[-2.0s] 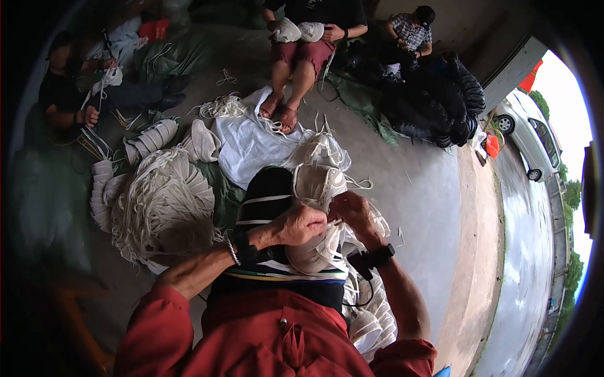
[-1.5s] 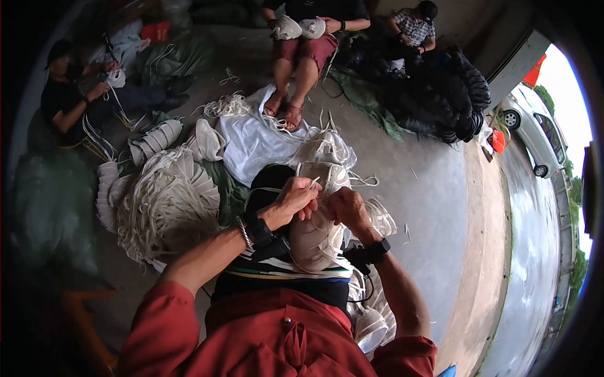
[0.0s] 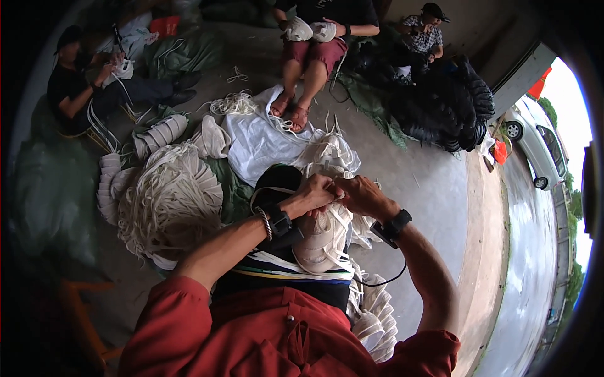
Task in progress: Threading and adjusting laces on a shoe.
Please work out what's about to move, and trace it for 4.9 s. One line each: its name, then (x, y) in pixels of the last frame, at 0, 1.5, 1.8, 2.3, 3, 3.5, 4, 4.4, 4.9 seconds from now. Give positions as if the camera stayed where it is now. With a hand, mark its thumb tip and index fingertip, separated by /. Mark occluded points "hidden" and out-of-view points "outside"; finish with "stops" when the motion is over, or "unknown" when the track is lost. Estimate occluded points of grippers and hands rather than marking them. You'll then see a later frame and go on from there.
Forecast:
white shoelace: (334, 209) (324, 196) (320, 197) (320, 195) (327, 192) (319, 194) stops
left hand: (332, 193)/(335, 197) (188, 169)/(189, 171) (143, 187)/(147, 191) (285, 230)/(292, 218) (305, 187)/(304, 184) (309, 193)/(306, 194) (300, 192)/(297, 192) (270, 175)/(266, 178) (324, 227)/(304, 227)
right hand: (342, 200)/(339, 191) (414, 149)/(405, 154) (354, 173)/(349, 177) (338, 189)/(340, 187) (415, 181)/(416, 188) (336, 203)/(331, 195) (338, 199)/(342, 195) (336, 196)/(338, 191) (342, 189)/(344, 186)

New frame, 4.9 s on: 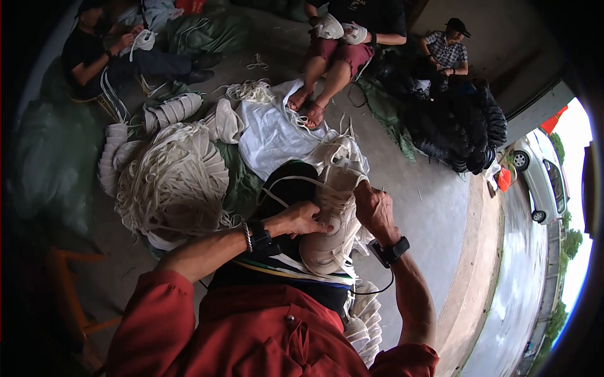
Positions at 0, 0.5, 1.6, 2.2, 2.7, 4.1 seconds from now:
white shoelace: (332, 193) (339, 193) (340, 199) (339, 198) (337, 197) (331, 205)
left hand: (334, 229)/(313, 226) (301, 166)/(307, 167) (313, 189)/(313, 190) (312, 186)/(311, 188) (316, 186)/(316, 186) (316, 186)/(323, 173)
right hand: (357, 194)/(359, 191) (440, 192)/(436, 189) (464, 268)/(463, 266) (364, 204)/(359, 205) (360, 205)/(359, 205) (325, 186)/(327, 175)

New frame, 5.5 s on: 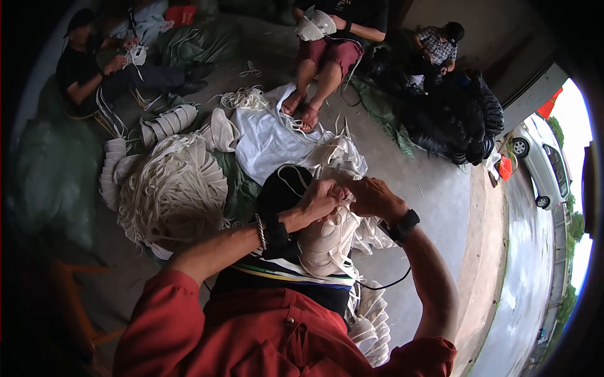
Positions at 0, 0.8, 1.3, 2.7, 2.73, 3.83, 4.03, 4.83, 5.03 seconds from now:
white shoelace: (340, 207) (337, 199) (330, 201) stops
left hand: (345, 192)/(342, 200) (323, 187)/(323, 187) (322, 188)/(320, 189) (327, 189)/(327, 177) (318, 188)/(320, 177) (317, 188)/(314, 191) (316, 181)/(316, 181) (319, 184)/(320, 180) (324, 184)/(324, 179)
right hand: (357, 201)/(346, 186) (353, 199)/(352, 193) (333, 187)/(331, 186) (345, 184)/(342, 174) (345, 183)/(343, 174) (343, 175)/(343, 167) (341, 184)/(344, 173) (343, 185)/(343, 179) (343, 187)/(343, 182)

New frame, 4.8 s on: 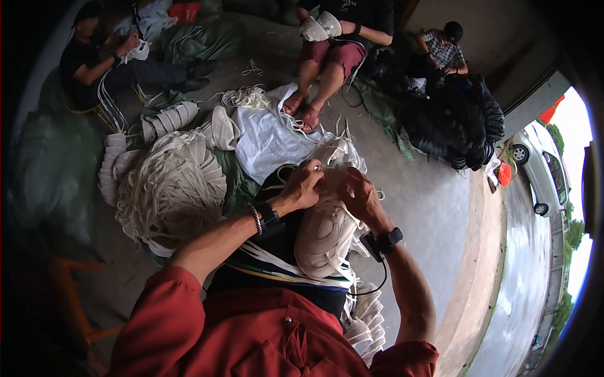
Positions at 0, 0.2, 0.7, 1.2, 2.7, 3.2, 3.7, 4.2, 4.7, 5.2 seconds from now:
left hand: (319, 186)/(319, 182) (324, 186)/(324, 181) (321, 188)/(321, 179) (323, 187)/(322, 184) (235, 170)/(233, 164) (291, 185)/(291, 177) (327, 192)/(320, 190) (295, 167)/(297, 164) (271, 173)/(273, 167) (323, 197)/(324, 190)
right hand: (343, 188)/(343, 181) (343, 189)/(342, 184) (342, 190)/(341, 185) (340, 189)/(338, 181) (484, 210)/(483, 209) (440, 215)/(438, 210) (349, 200)/(342, 195) (346, 203)/(343, 198) (351, 199)/(351, 195) (344, 192)/(346, 188)

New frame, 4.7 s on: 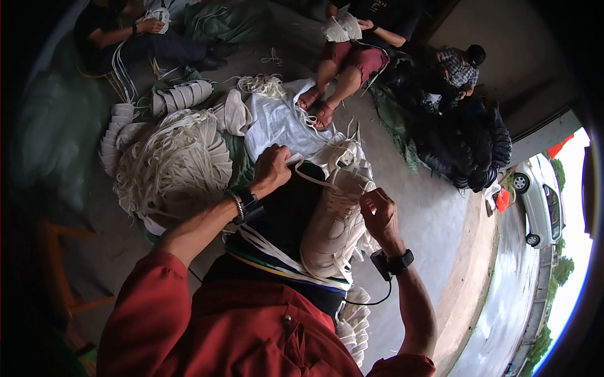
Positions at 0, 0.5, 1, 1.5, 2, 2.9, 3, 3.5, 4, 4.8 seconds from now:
white shoelace: (339, 192) (343, 200) (341, 197) (348, 199) (353, 209) (352, 205) (352, 206) (345, 197) (352, 201) (349, 200)
left hand: (285, 166)/(288, 160) (335, 197)/(337, 190) (330, 193)/(332, 187) (334, 190)/(338, 183) (356, 204)/(355, 196) (345, 199)/(347, 194) (343, 199)/(345, 194) (330, 186)/(333, 178) (342, 196)/(343, 192) (344, 194)/(344, 194)
right hand: (363, 203)/(363, 199) (357, 195)/(359, 192) (358, 198)/(360, 196) (383, 195)/(384, 195) (362, 201)/(362, 199) (361, 200)/(359, 195) (358, 200)/(357, 195) (364, 209)/(367, 208) stops

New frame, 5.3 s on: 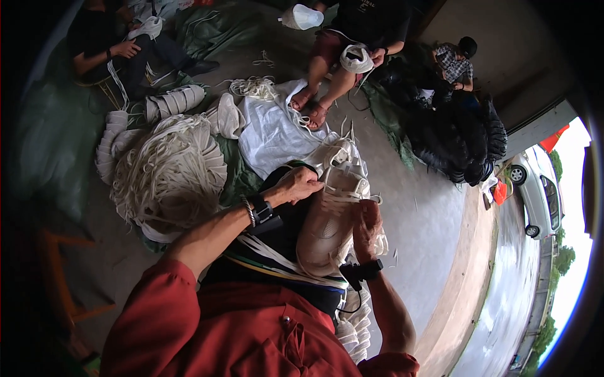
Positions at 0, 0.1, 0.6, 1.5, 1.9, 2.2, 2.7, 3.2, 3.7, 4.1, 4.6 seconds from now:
left hand: (322, 184)/(309, 191) (318, 179)/(304, 187) (301, 174)/(299, 164) (328, 187)/(330, 184) (328, 186)/(328, 183) (327, 182)/(328, 172) (302, 178)/(294, 183) (306, 186)/(305, 201) (283, 167)/(287, 173) (222, 164)/(223, 167) (160, 199)/(159, 202)
right hand: (359, 207)/(359, 205) (357, 208)/(358, 206) (353, 209)/(354, 206) (351, 194)/(350, 193) (353, 191)/(356, 191) (355, 190)/(361, 192) (359, 198)/(364, 203) (448, 253)/(448, 247) (451, 293)/(451, 289) (428, 270)/(427, 270) (358, 202)/(356, 204)

